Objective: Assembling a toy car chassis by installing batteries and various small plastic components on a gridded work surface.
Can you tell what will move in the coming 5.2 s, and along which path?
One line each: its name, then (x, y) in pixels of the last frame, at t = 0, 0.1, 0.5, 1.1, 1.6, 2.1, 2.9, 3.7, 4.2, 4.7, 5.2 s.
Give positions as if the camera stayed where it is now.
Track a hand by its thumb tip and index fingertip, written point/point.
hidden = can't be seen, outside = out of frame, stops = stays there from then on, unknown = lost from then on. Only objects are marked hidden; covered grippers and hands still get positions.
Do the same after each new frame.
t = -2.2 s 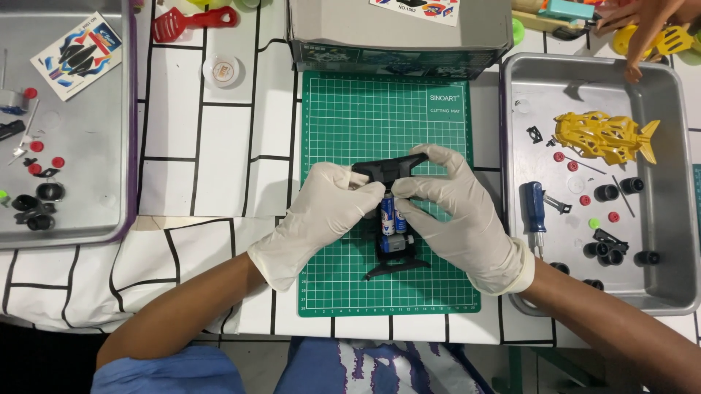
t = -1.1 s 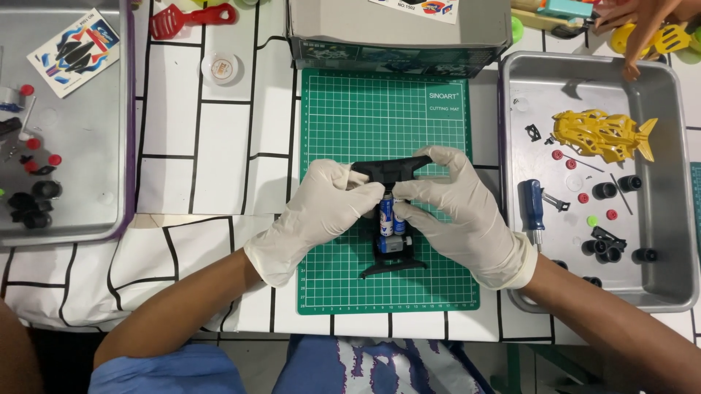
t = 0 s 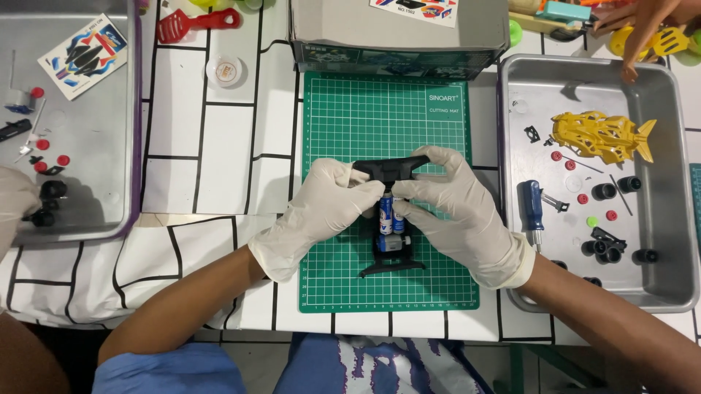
black toy car chassis: (391, 218) (392, 216) (391, 210) (391, 212) (392, 212) (384, 217) (396, 234) stops
blue and white AA battery: (386, 216) (387, 214) (385, 211) (383, 217) (383, 225) (383, 234) (398, 227) (29, 194) (57, 191) (84, 189) (84, 189)
blue and white AA battery: (399, 218) (400, 214) (396, 216) (398, 220) (395, 229) (403, 237) (440, 227) (50, 168) (63, 176) (80, 186) (104, 202)
left hand: (386, 190)/(377, 202) (390, 189)/(380, 204) (383, 183)/(383, 197) (380, 183)/(384, 193) (379, 183)/(383, 194) (379, 189)/(376, 173) (418, 232)/(410, 212) (39, 180)/(27, 178) unknown
right hand: (400, 204)/(389, 186) (404, 198)/(396, 177) (400, 202)/(396, 184) (391, 209)/(386, 190) (385, 216)/(380, 209) (406, 232)/(383, 207) (418, 226)/(412, 206) (612, 160)/(612, 139) (647, 176)/(644, 127) (638, 166)/(636, 128) (673, 180)/(671, 156)

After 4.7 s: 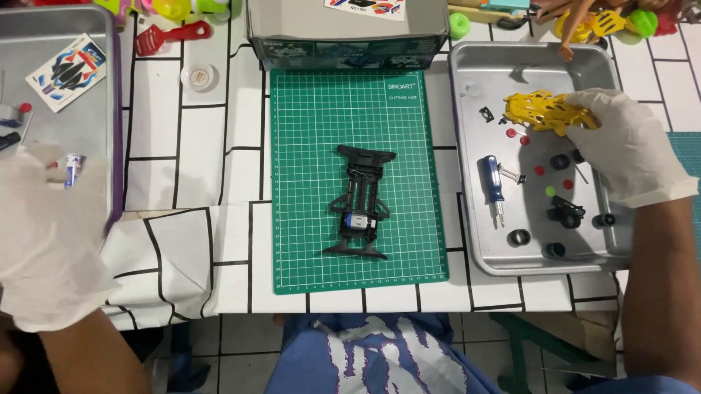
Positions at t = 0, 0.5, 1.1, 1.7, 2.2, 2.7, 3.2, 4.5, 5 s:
blue and white AA battery: (64, 176) (78, 181) stops
right hand: (579, 133)/(573, 99) (609, 141)/(605, 121) (576, 151)/(567, 144) (549, 144)/(548, 152) (535, 150)/(534, 150) (540, 135)/(546, 138) (524, 138)/(525, 129) (424, 188)/(409, 170) (380, 192)/(374, 175)

